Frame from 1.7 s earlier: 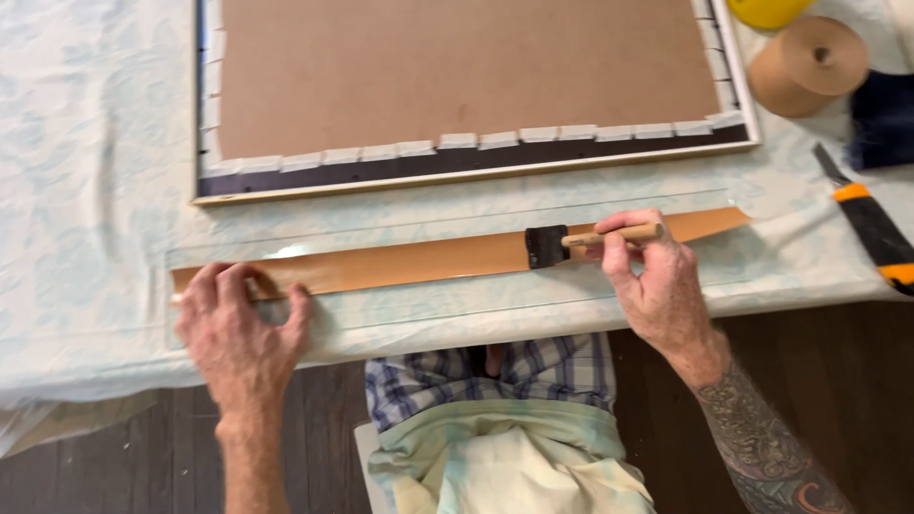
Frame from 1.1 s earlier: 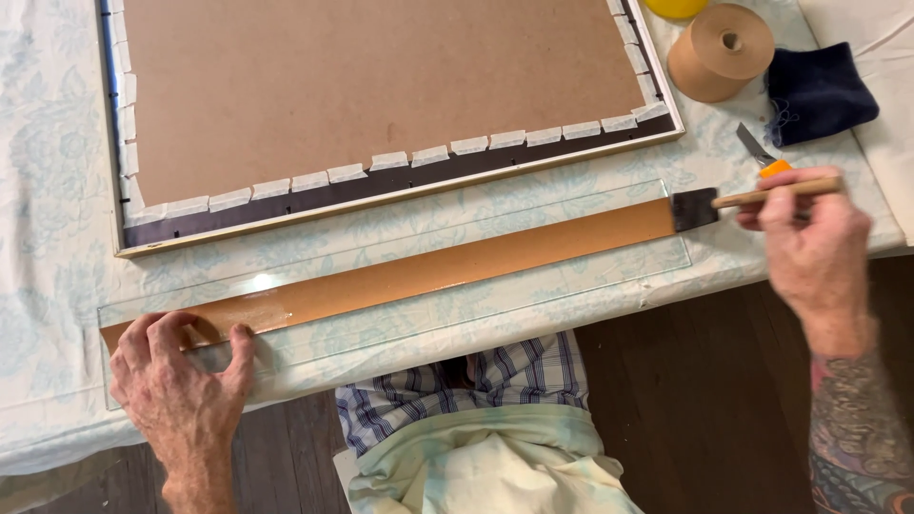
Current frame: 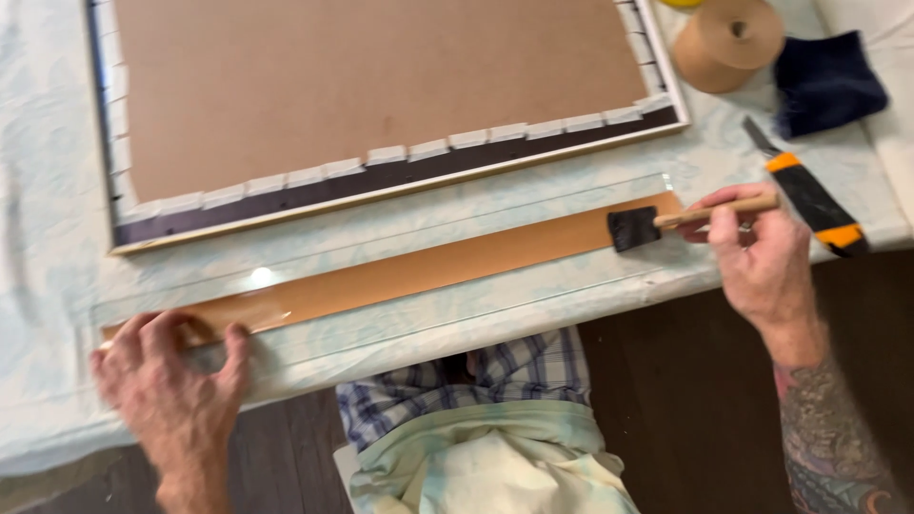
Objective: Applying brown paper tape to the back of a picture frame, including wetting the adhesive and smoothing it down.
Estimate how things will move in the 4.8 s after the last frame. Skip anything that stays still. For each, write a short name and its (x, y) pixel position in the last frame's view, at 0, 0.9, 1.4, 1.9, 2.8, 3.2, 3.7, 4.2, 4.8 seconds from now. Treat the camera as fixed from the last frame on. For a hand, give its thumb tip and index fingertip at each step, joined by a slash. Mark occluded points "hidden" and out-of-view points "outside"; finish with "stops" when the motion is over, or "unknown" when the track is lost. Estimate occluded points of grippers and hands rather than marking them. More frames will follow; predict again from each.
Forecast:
black foam brush with wooden handle: (683, 218) (780, 176) (787, 179) (550, 152) (92, 357) outside (236, 318) (34, 353) (228, 312)
strip of brown paper tape: (400, 276) (399, 274) (413, 272) (413, 282) (362, 290) (361, 301) (368, 290) (352, 287) (358, 285)
left hand: (237, 331)/(190, 321) (232, 333)/(189, 329) (240, 333)/(173, 316) (329, 336)/(323, 317) (450, 327)/(391, 304) (454, 317)/(425, 356) (452, 330)/(385, 312) stops
right hand: (719, 207)/(705, 212) (822, 157)/(807, 165) (844, 163)/(833, 163) (595, 107)/(575, 102) (63, 365)/(83, 337) outside (221, 318)/(230, 302) (0, 363)/(19, 334) (209, 312)/(220, 293)

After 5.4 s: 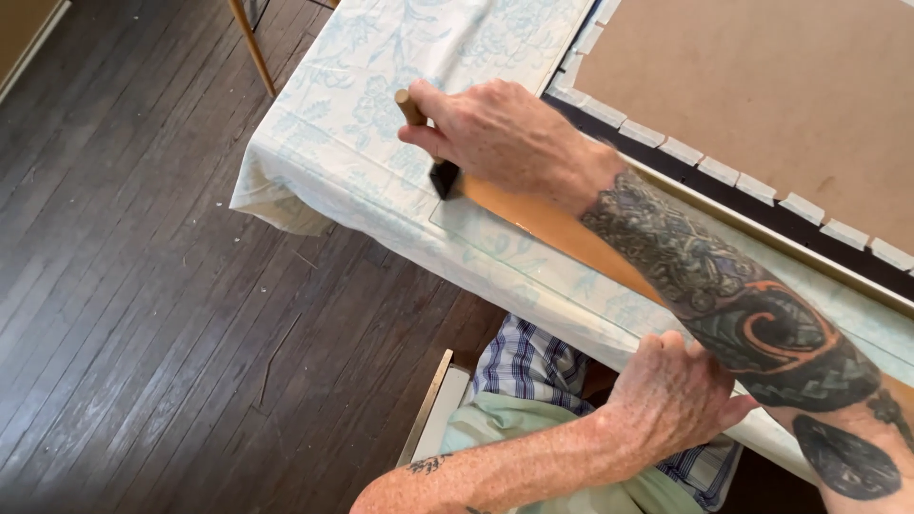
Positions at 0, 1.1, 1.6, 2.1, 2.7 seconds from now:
black foam brush with wooden handle: (428, 147) (893, 130) hidden hidden hidden
strip of brown paper tape: (657, 296) (706, 301) (731, 305) (763, 330) (746, 325)
left hand: (758, 406)/(694, 392) (739, 390)/(713, 344) (721, 351)/(700, 313) (745, 343)/(732, 314) (731, 340)/(717, 307)
right hand: (415, 139)/(426, 123) (909, 140)/(911, 98) unknown

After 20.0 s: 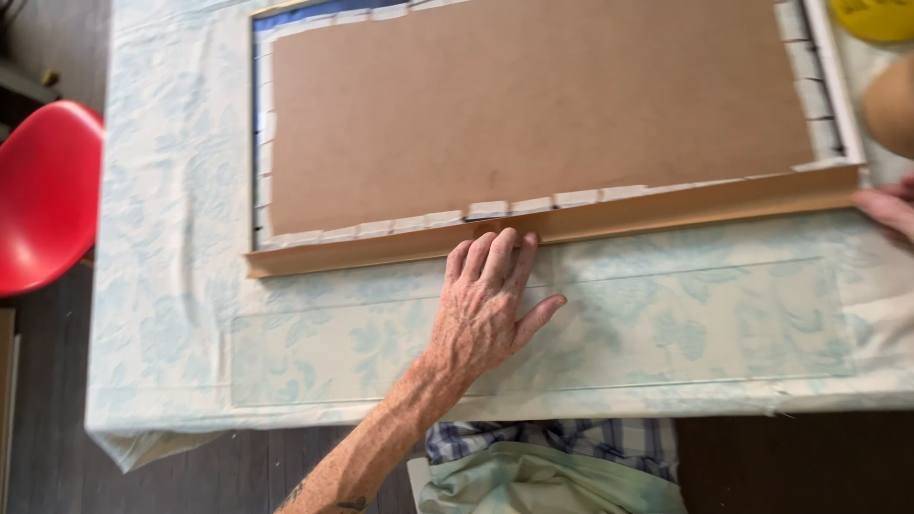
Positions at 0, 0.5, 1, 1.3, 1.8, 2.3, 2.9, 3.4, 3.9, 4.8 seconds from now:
strip of brown paper tape: (550, 226) (523, 232) (516, 228) (521, 229) (516, 232) (520, 228) (507, 225) (495, 228) (491, 229) (479, 233)
left hand: (561, 300)/(531, 240) (620, 228)/(609, 239) (640, 224)/(629, 240) (667, 226)/(651, 237) (637, 230)/(642, 228) (648, 226)/(633, 242) (543, 236)/(534, 248) (531, 237)/(521, 254) (529, 242)/(521, 255) (485, 248)/(479, 260)
right hand: (859, 197)/(891, 191) (730, 228)/(732, 224) (682, 231)/(678, 233) (689, 226)/(681, 229) (775, 224)/(783, 210) (681, 233)/(682, 236) (604, 240)/(600, 244) (572, 246)/(572, 249) (553, 241)/(554, 246) (511, 249)/(506, 248)

